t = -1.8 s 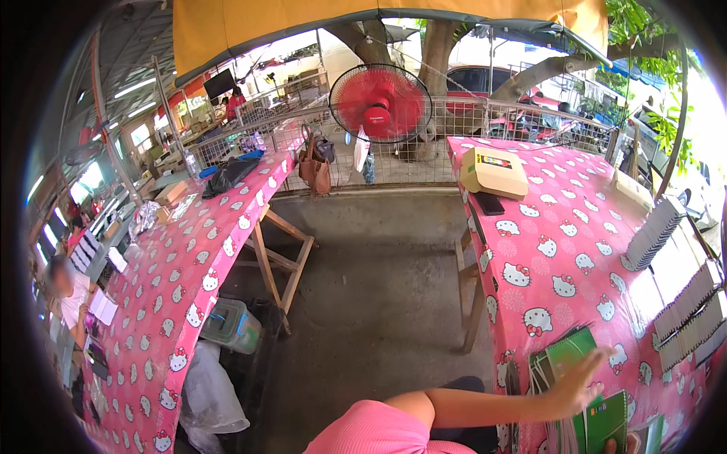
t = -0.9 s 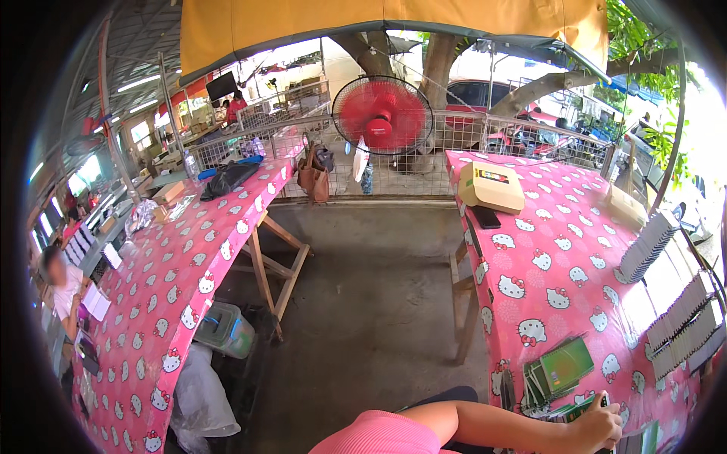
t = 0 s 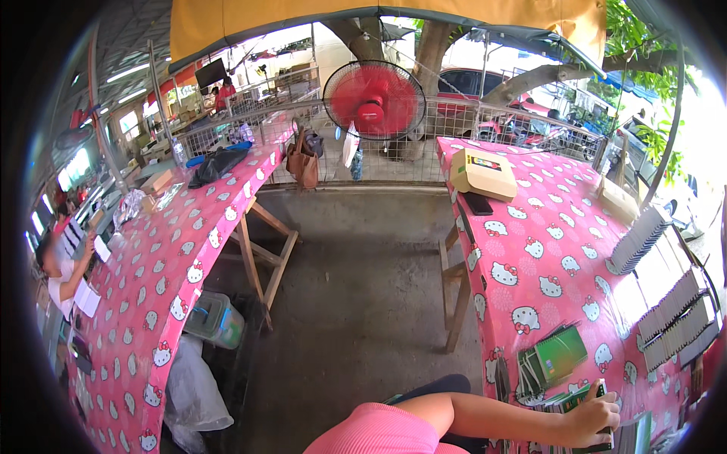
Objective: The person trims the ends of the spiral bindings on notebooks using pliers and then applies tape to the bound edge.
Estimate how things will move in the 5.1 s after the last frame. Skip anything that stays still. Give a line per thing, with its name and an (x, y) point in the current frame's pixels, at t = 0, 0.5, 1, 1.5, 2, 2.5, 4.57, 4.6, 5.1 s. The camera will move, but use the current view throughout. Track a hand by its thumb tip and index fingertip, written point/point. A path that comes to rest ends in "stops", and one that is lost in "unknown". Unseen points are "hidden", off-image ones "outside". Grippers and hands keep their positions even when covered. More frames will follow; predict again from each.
green pocket notebook: (601, 417) (600, 412) (603, 407) (606, 401) (599, 417) (598, 420) stops
blue camouflage slipper: hidden hidden hidden hidden outside outside (617, 425) (613, 425) hidden
black spiral coil: hidden hidden hidden hidden outside outside (589, 434) (590, 441) (604, 416)
left hand: (604, 439)/(603, 433) (603, 445)/(604, 432) (606, 444)/(604, 427) (606, 432)/(603, 422) (601, 435)/(607, 425) (596, 436)/(610, 424) (591, 421)/(601, 398) (593, 422)/(604, 398) (595, 422)/(595, 406)

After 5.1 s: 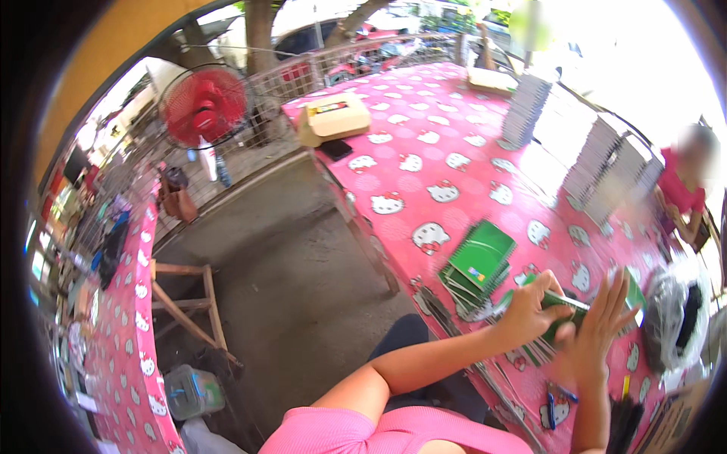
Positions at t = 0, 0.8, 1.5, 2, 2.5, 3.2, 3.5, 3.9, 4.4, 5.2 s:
green pocket notebook: (565, 311) (553, 307) (557, 310) (557, 291) (557, 285) (560, 304) (558, 311) (565, 323) (558, 307) (495, 245)
black spiral coil: (571, 303) (554, 304) (558, 310) hidden hidden hidden hidden (576, 306) (562, 300) (515, 259)
left hand: (565, 311)/(554, 295) (558, 311)/(549, 295) (561, 312)/(551, 298) (574, 306)/(566, 286) (572, 300)/(565, 280) (560, 296)/(568, 275) (558, 299)/(564, 276) (558, 305)/(565, 287) (541, 309)/(550, 294) (471, 197)/(456, 183)
right hand: (561, 325)/(612, 274) (587, 315)/(586, 306) (578, 315)/(583, 307) unknown

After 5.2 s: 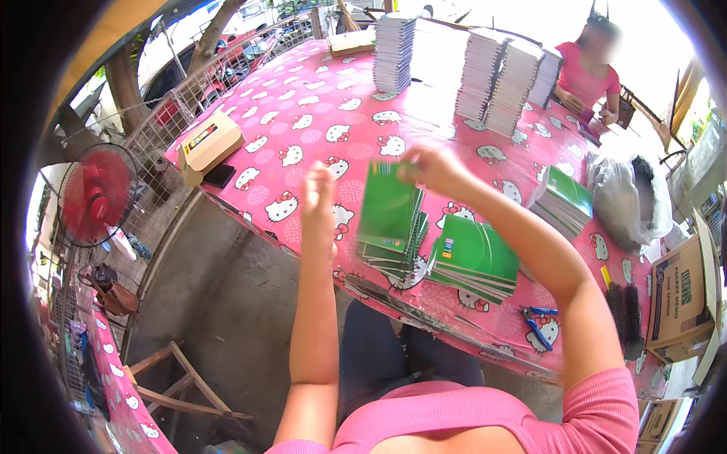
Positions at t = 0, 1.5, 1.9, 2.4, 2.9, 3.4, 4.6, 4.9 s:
green pocket notebook: (478, 250) (505, 238) (501, 233) (496, 233) (494, 244) (498, 246) (497, 238) (504, 221)
blue camouflage slipper: hidden (526, 230) (526, 230) (526, 230) (526, 230) (577, 231) (527, 200) (531, 248)
black spiral coil: (413, 212) (366, 209) stops
black spiral coil: hidden (578, 273) (551, 252) (539, 245) (536, 272) (545, 262) (507, 229) (521, 210)
left hand: (340, 173)/(324, 164) (503, 250)/(511, 229) (512, 245)/(509, 234) (504, 242)/(505, 220) (505, 256)/(505, 242) (510, 253)/(504, 238) (464, 231)/(464, 214) (501, 233)/(491, 220)
right hand: (401, 175)/(405, 158) (568, 276)/(571, 255) (533, 254)/(536, 237) (527, 248)/(535, 237) (527, 251)/(536, 238) (557, 238)/(559, 221) (535, 222)/(538, 200) (535, 281)/(551, 259)

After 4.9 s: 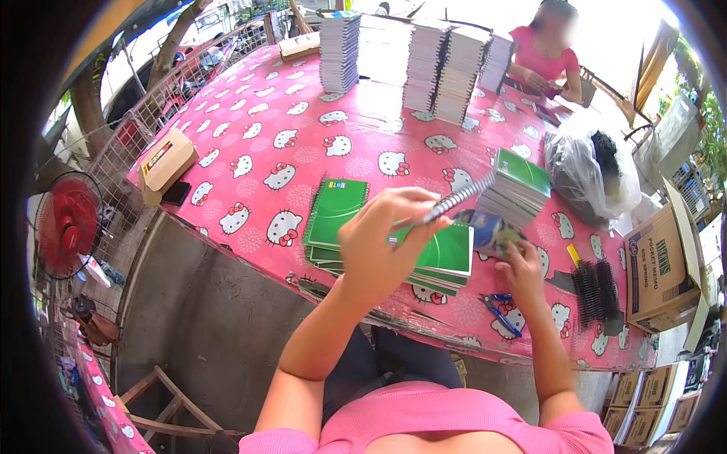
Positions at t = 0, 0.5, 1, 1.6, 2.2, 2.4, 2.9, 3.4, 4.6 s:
green pocket notebook: (445, 210) (427, 234) (420, 224) (335, 209) stops
green pocket notebook: (437, 250) (437, 250) (437, 250) (437, 250) (422, 247) (427, 239) (445, 239) (438, 225) (430, 225)
blue-handled pliers: (499, 310) (485, 296) (467, 291) (511, 298) (511, 298) (511, 298) (511, 298) (511, 298) (492, 293)
black spiral coil: (459, 196) (450, 241) (430, 222) (367, 211) (315, 204) stops
black spiral coil: hidden hidden hidden hidden (582, 304) (579, 287) (549, 263) (499, 227) (504, 243)
left hand: (443, 223)/(429, 211) (438, 272)/(431, 260) (402, 242)/(392, 247) (433, 209)/(428, 184) (443, 233)/(440, 225) (441, 220)/(439, 207) (454, 232)/(453, 215) (463, 233)/(457, 222) (470, 236)/(475, 214)
right hand: (498, 267)/(514, 243) (478, 312)/(492, 272) (475, 305)/(471, 291) (570, 323)/(582, 321) (589, 313)/(591, 308) (581, 291)/(581, 284) (459, 280)/(471, 214) (487, 227)/(483, 215) (490, 306)/(503, 276)

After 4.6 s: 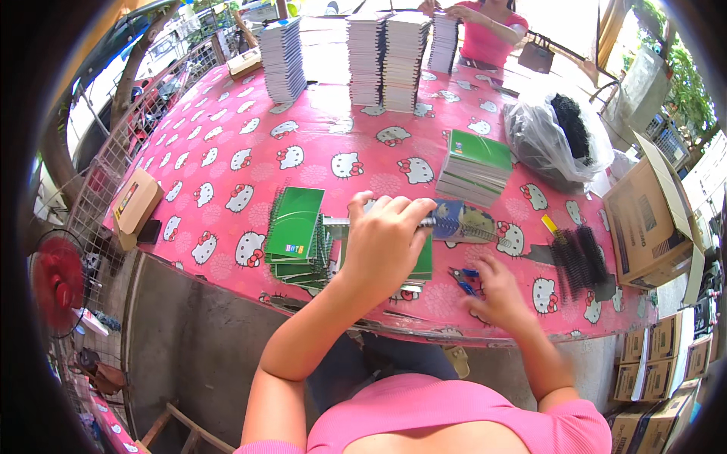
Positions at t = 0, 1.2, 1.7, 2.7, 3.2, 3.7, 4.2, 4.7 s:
green pocket notebook: (381, 225) (375, 218) (377, 226) (400, 241) (415, 243) (399, 240) (367, 245) (371, 246)
blue-handled pliers: (466, 280) (446, 222) (469, 284) (476, 287) stops
blue camouflage slipper: (461, 222) (461, 222) (461, 222) (444, 212) (514, 206) (408, 189) (447, 233) (470, 239)
black spiral coil: (463, 230) (424, 202) (458, 222) (474, 242) (466, 250) (400, 227) (379, 229) (384, 229)
left hand: (426, 229)/(426, 205) (415, 209)/(410, 193) (418, 228)/(415, 213) (416, 247)/(402, 236) (425, 244)/(412, 221) (364, 236)/(349, 209) (324, 224)/(323, 214) (323, 214)/(322, 206)
right hand: (467, 294)/(476, 261) (433, 229)/(453, 205) (456, 296)/(476, 265) (463, 241)/(472, 224) (475, 211)/(471, 187) (445, 199)/(430, 171) (479, 251)/(477, 236) (455, 245)/(455, 235)

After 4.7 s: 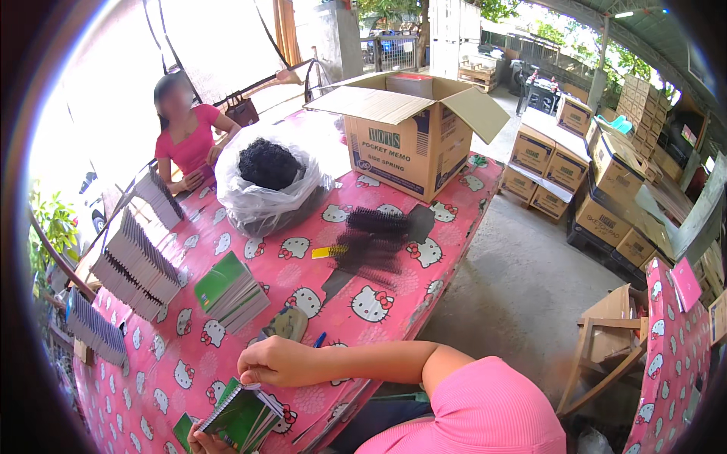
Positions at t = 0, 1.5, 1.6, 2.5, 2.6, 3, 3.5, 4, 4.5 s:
green pocket notebook: (236, 417) (235, 404) (235, 404) outside outside (210, 449) (190, 446) stops
green pocket notebook: (209, 440) (209, 440) (209, 440) (209, 440) (209, 440) (209, 440) (209, 440) (252, 403) (244, 408)
blue-handled pliers: (320, 340) (291, 409) (291, 409) (327, 356) stops
black spiral coil: (222, 406) (239, 400) (239, 400) (179, 449) outside hidden hidden hidden hidden
left hand: (198, 427)/(194, 422) (261, 421)/(249, 422) (260, 422)/(248, 422) outside/(147, 450) (153, 444)/(136, 431) (195, 413)/(177, 399) (182, 419)/(166, 403) (221, 419)/(228, 407) (224, 425)/(233, 419)
right hand: (248, 380)/(244, 371) (296, 421)/(270, 400) (296, 421)/(269, 400) (327, 364)/(309, 341) (316, 384)/(296, 359) outside (282, 436)/(231, 392) (251, 369)/(256, 397) (232, 386)/(257, 386)

